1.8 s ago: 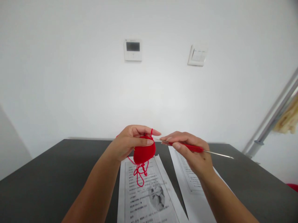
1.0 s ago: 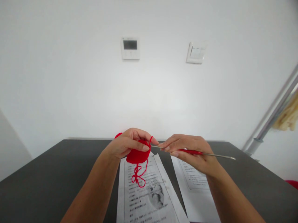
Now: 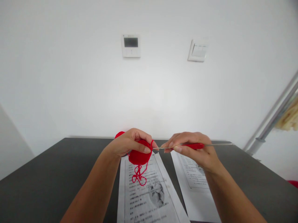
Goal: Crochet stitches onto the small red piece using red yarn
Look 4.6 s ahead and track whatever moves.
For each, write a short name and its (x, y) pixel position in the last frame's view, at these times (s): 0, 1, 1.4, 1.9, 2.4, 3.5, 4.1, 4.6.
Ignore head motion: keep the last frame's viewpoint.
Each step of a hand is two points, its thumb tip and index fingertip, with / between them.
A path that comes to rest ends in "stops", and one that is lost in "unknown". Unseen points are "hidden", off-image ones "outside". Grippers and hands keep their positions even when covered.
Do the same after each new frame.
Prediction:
small red crocheted piece: (140, 154) (147, 148) (154, 142) (153, 142) (151, 143) (149, 150) (150, 147) (149, 145)
red-handled crochet hook: (191, 146) (180, 158) (186, 153) (187, 145) (187, 140) (190, 142) (188, 150) (182, 157)
left hand: (152, 153)/(155, 150) (157, 143)/(155, 138) (159, 138)/(159, 135) (158, 133)/(157, 128) (156, 133)/(158, 124) (157, 141)/(159, 133) (155, 137)/(156, 129) (152, 135)/(155, 126)
right hand: (173, 149)/(170, 149) (163, 148)/(155, 148) (169, 143)/(161, 142) (169, 140)/(164, 140) (168, 137)/(168, 136) (173, 142)/(169, 143) (169, 144)/(161, 145) (165, 146)/(156, 146)

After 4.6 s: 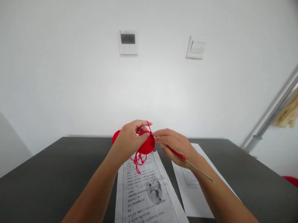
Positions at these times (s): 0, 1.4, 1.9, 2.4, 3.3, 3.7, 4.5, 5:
small red crocheted piece: (147, 143) (152, 142) (151, 139) (149, 138) (152, 146) (154, 151) (152, 147) (150, 145)
red-handled crochet hook: (178, 155) (176, 151) (170, 152) (167, 149) (191, 135) (192, 132) (183, 131) (180, 134)
left hand: (149, 133)/(152, 125) (158, 132)/(157, 122) (159, 129)/(153, 118) (149, 128)/(152, 118) (157, 136)/(160, 126) (160, 139)/(162, 129) (155, 135)/(158, 126) (155, 134)/(155, 130)
right hand: (162, 144)/(153, 144) (162, 145)/(155, 138) (159, 140)/(154, 134) (156, 139)/(151, 134) (173, 130)/(167, 136) (182, 127)/(176, 135) (178, 126)/(171, 130) (175, 128)/(169, 128)

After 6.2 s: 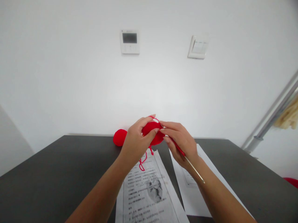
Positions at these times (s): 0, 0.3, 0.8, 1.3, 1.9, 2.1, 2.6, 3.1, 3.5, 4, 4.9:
small red crocheted piece: (154, 133) (154, 136) (146, 140) (143, 145) (136, 143) (137, 145) (145, 146) (148, 146) (153, 143) (154, 144) (159, 149)
red-handled crochet hook: (179, 149) (175, 151) (180, 148) (185, 150) (191, 148) (193, 146) (183, 136) (183, 151) (189, 141) (185, 136) (186, 138)
left hand: (158, 128)/(157, 117) (156, 121)/(161, 120) (153, 121)/(160, 127) (155, 140)/(158, 130) (147, 140)/(154, 134) (149, 143)/(155, 138) (156, 141)/(153, 140) (160, 142)/(161, 134) (160, 137)/(161, 128) (154, 134)/(157, 137) (161, 138)/(162, 135)
right hand: (165, 138)/(158, 133) (164, 143)/(158, 135) (165, 141)/(156, 139) (167, 145)/(157, 141) (171, 149)/(162, 146) (177, 148)/(168, 147) (175, 134)/(169, 134) (164, 144)/(157, 144) (168, 137)/(166, 136) (171, 132)/(169, 132) (170, 135)/(168, 135)

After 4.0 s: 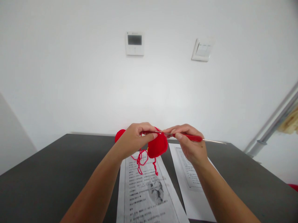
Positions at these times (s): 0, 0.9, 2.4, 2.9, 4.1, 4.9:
small red crocheted piece: (157, 145) (162, 150) (162, 152) (162, 152) (161, 148) (155, 149)
red-handled crochet hook: (189, 138) (191, 140) (191, 142) (191, 142) (194, 144) (196, 138)
left hand: (158, 135)/(161, 138) (165, 140)/(166, 136) (164, 141)/(163, 141) (163, 141)/(163, 141) (164, 137)/(164, 135) (161, 137)/(163, 135)
right hand: (175, 134)/(173, 133) (175, 136)/(173, 136) (172, 138)/(171, 138) (172, 138)/(171, 138) (175, 137)/(174, 136) (182, 135)/(178, 136)

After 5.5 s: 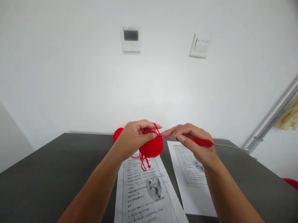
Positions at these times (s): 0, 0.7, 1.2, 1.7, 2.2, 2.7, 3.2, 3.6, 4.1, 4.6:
small red crocheted piece: (151, 145) (151, 140) (151, 138) (154, 139) (156, 139) (154, 136) (152, 134) (149, 132) (153, 142) (153, 144)
red-handled crochet hook: (198, 142) (187, 151) (181, 155) (181, 149) (183, 149) (175, 150) (174, 148) (180, 146) (193, 131) (187, 130)
left hand: (157, 134)/(161, 129) (152, 129)/(159, 127) (150, 127)/(158, 126) (154, 128)/(159, 121) (161, 128)/(160, 119) (159, 125)/(157, 117) (153, 125)/(157, 118) (151, 124)/(156, 120) (160, 132)/(161, 125) (158, 133)/(159, 126)
right hand: (176, 137)/(173, 139) (168, 140)/(160, 139) (163, 141)/(157, 139) (164, 137)/(160, 136) (164, 139)/(163, 136) (160, 137)/(158, 131) (160, 137)/(157, 133) (164, 138)/(159, 135) (178, 128)/(177, 132) (177, 126)/(175, 131)

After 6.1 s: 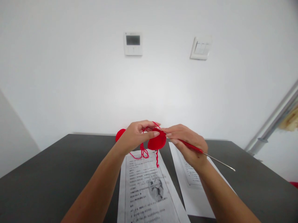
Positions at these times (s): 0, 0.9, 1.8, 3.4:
small red crocheted piece: (157, 140) (157, 141) (150, 145) (140, 145)
red-handled crochet hook: (192, 147) (180, 151) (183, 148) (190, 141)
left hand: (161, 133)/(162, 127) (157, 129)/(157, 117) (156, 136)/(161, 127) (151, 139)/(159, 130)
right hand: (171, 140)/(164, 138) (164, 137)/(160, 137) (162, 140)/(159, 138) (174, 138)/(169, 137)

